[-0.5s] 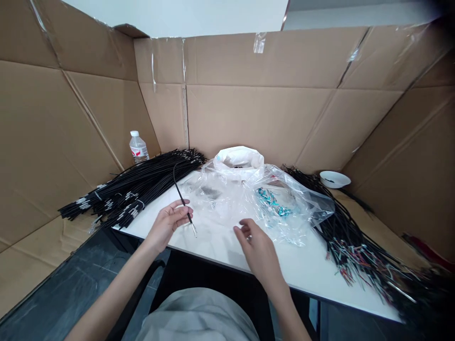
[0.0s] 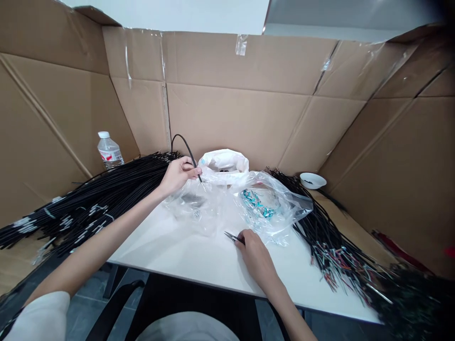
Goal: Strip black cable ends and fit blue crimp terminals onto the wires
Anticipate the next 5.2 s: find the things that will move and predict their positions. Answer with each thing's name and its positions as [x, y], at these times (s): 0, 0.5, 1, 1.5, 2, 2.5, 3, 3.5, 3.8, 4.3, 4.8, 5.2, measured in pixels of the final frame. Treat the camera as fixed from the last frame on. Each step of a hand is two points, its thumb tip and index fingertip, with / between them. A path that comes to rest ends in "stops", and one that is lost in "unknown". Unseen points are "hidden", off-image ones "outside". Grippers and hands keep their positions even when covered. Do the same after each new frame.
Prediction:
single black cable: [183, 140] [194, 138] [196, 142] [197, 145] [196, 149] [196, 148] [196, 150] stops
black thread snips: [237, 239] [223, 194] [209, 191] [208, 190] [210, 192] [207, 195] [206, 196] stops
left hand: [209, 171]/[197, 169] [211, 169]/[199, 170] [208, 174]/[200, 173] [209, 175]/[201, 175] [208, 179]/[202, 178] [206, 179]/[200, 179] [203, 182]/[199, 182] [205, 185]/[200, 184] stops
right hand: [240, 241]/[238, 243] [219, 190]/[214, 203] [208, 187]/[206, 197] [209, 189]/[206, 194] [209, 194]/[201, 196] [204, 193]/[202, 197] [203, 196]/[206, 198] [203, 197]/[206, 199] [203, 194]/[205, 199] [203, 197]/[207, 201] stops

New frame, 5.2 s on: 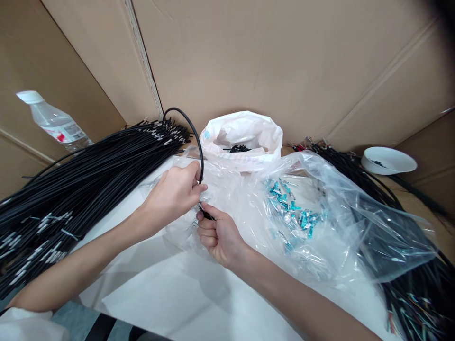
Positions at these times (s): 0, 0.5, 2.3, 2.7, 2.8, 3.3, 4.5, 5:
single black cable: [189, 121] [190, 123] [257, 106] [239, 119] [240, 126] [237, 138] [237, 141] [236, 141]
left hand: [203, 187]/[196, 187] [203, 187]/[195, 186] [196, 176]/[188, 178] [199, 180]/[195, 180] [201, 181]/[197, 181] [200, 183]/[200, 186] [199, 186]/[196, 188] [198, 184]/[195, 187]

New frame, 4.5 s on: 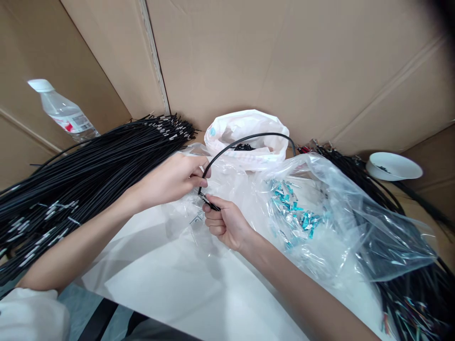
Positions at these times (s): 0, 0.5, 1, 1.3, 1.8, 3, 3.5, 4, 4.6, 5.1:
single black cable: [245, 138] [244, 139] [242, 134] [242, 134] [243, 135] [240, 131] [238, 130] [234, 130] [229, 125] hidden
black thread snips: [211, 204] [211, 204] [210, 204] [211, 204] [211, 203] [211, 202] [210, 203] [212, 203] [210, 201] [278, 195]
left hand: [204, 181]/[202, 183] [203, 179]/[200, 182] [202, 177]/[199, 177] [207, 178]/[205, 179] [207, 179]/[206, 179] [201, 177]/[205, 175] [200, 176]/[204, 175] [199, 176]/[203, 174] [196, 175]/[196, 175] [158, 152]/[153, 133]
right hand: [207, 196]/[211, 210] [207, 197]/[211, 210] [208, 196]/[209, 211] [208, 195]/[209, 210] [209, 196]/[211, 210] [211, 196]/[211, 208] [210, 197]/[210, 209] [213, 196]/[212, 208] [212, 194]/[212, 208] [278, 176]/[265, 201]

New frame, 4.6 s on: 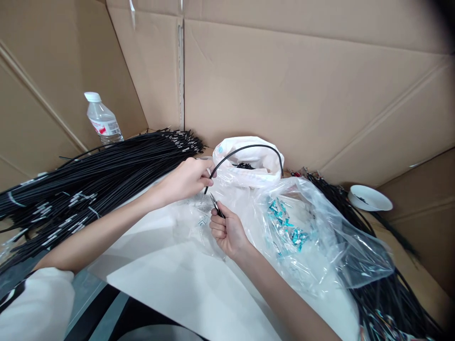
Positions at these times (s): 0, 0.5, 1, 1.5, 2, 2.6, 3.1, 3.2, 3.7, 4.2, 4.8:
single black cable: [242, 148] [216, 44] [80, 163] [160, 231] [173, 258] [177, 270] [164, 260] [154, 243] [169, 171] stops
black thread snips: [217, 207] [276, 201] [242, 244] [291, 254] [290, 272] [304, 274] [275, 254] [270, 239] [239, 213] [233, 203] [218, 192]
left hand: [210, 183]/[210, 182] [201, 161]/[194, 147] [172, 230]/[156, 195] [237, 256]/[211, 236] [236, 251]/[234, 255] [230, 260]/[233, 261] [215, 240]/[216, 242] [214, 226]/[208, 227] [222, 189]/[201, 182] [220, 189]/[198, 184] [215, 189]/[197, 186]
right hand: [218, 202]/[219, 213] [277, 187]/[267, 206] [213, 254]/[216, 242] [258, 245]/[258, 247] [268, 249]/[266, 258] [271, 265]/[268, 263] [245, 251]/[254, 263] [240, 238]/[247, 245] [236, 211]/[235, 228] [227, 202]/[225, 214] [215, 190]/[215, 204]

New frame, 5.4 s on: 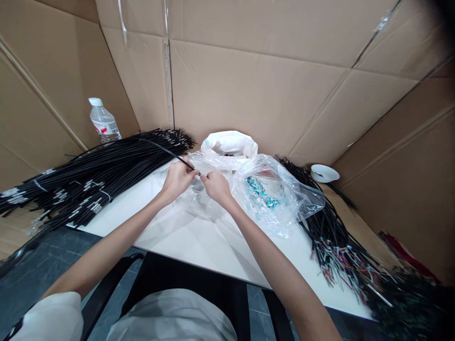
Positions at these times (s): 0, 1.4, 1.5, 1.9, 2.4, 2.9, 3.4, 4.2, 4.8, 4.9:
single black cable: [171, 152] [169, 152] [169, 152] [170, 154] [169, 154] [168, 152] [166, 168] [153, 219] [147, 256] [141, 250]
black thread snips: [203, 177] [206, 178] [206, 179] [207, 179] [206, 182] [207, 180] [216, 187] [237, 206] [230, 207] [235, 207]
left hand: [200, 172]/[193, 173] [205, 168]/[193, 166] [205, 168]/[193, 166] [205, 169]/[193, 167] [203, 172]/[194, 170] [203, 169]/[192, 168] [204, 175]/[189, 174] [204, 210]/[189, 218] [209, 223]/[205, 227] [208, 222]/[205, 225]

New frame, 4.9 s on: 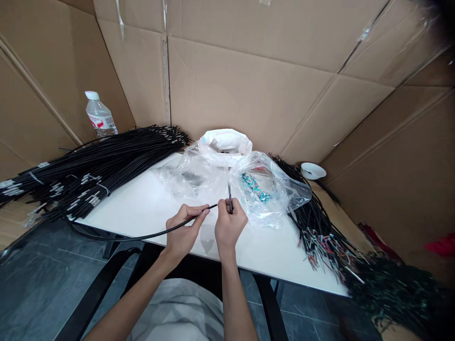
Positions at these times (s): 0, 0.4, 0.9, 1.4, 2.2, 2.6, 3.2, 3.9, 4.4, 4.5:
single black cable: [142, 238] [169, 233] [139, 181] [190, 140] [209, 142] [208, 142] [206, 144] [205, 143] [205, 141] [204, 138]
black thread snips: [230, 199] [232, 188] [264, 217] [275, 194] [265, 194] [265, 193] [262, 191] [257, 188] [256, 196] [256, 197]
left hand: [206, 213]/[202, 215] [210, 206]/[205, 210] [218, 187]/[207, 186] [232, 168]/[221, 167] [243, 173]/[234, 171] [243, 173]/[233, 171] [242, 175]/[232, 172] stops
right hand: [223, 200]/[222, 211] [226, 193]/[226, 204] [259, 225]/[260, 214] [278, 196]/[269, 206] [263, 192]/[269, 201] [260, 192]/[265, 201] [257, 190]/[269, 202] [253, 183]/[264, 198] [254, 190]/[268, 203] [255, 188]/[271, 204]

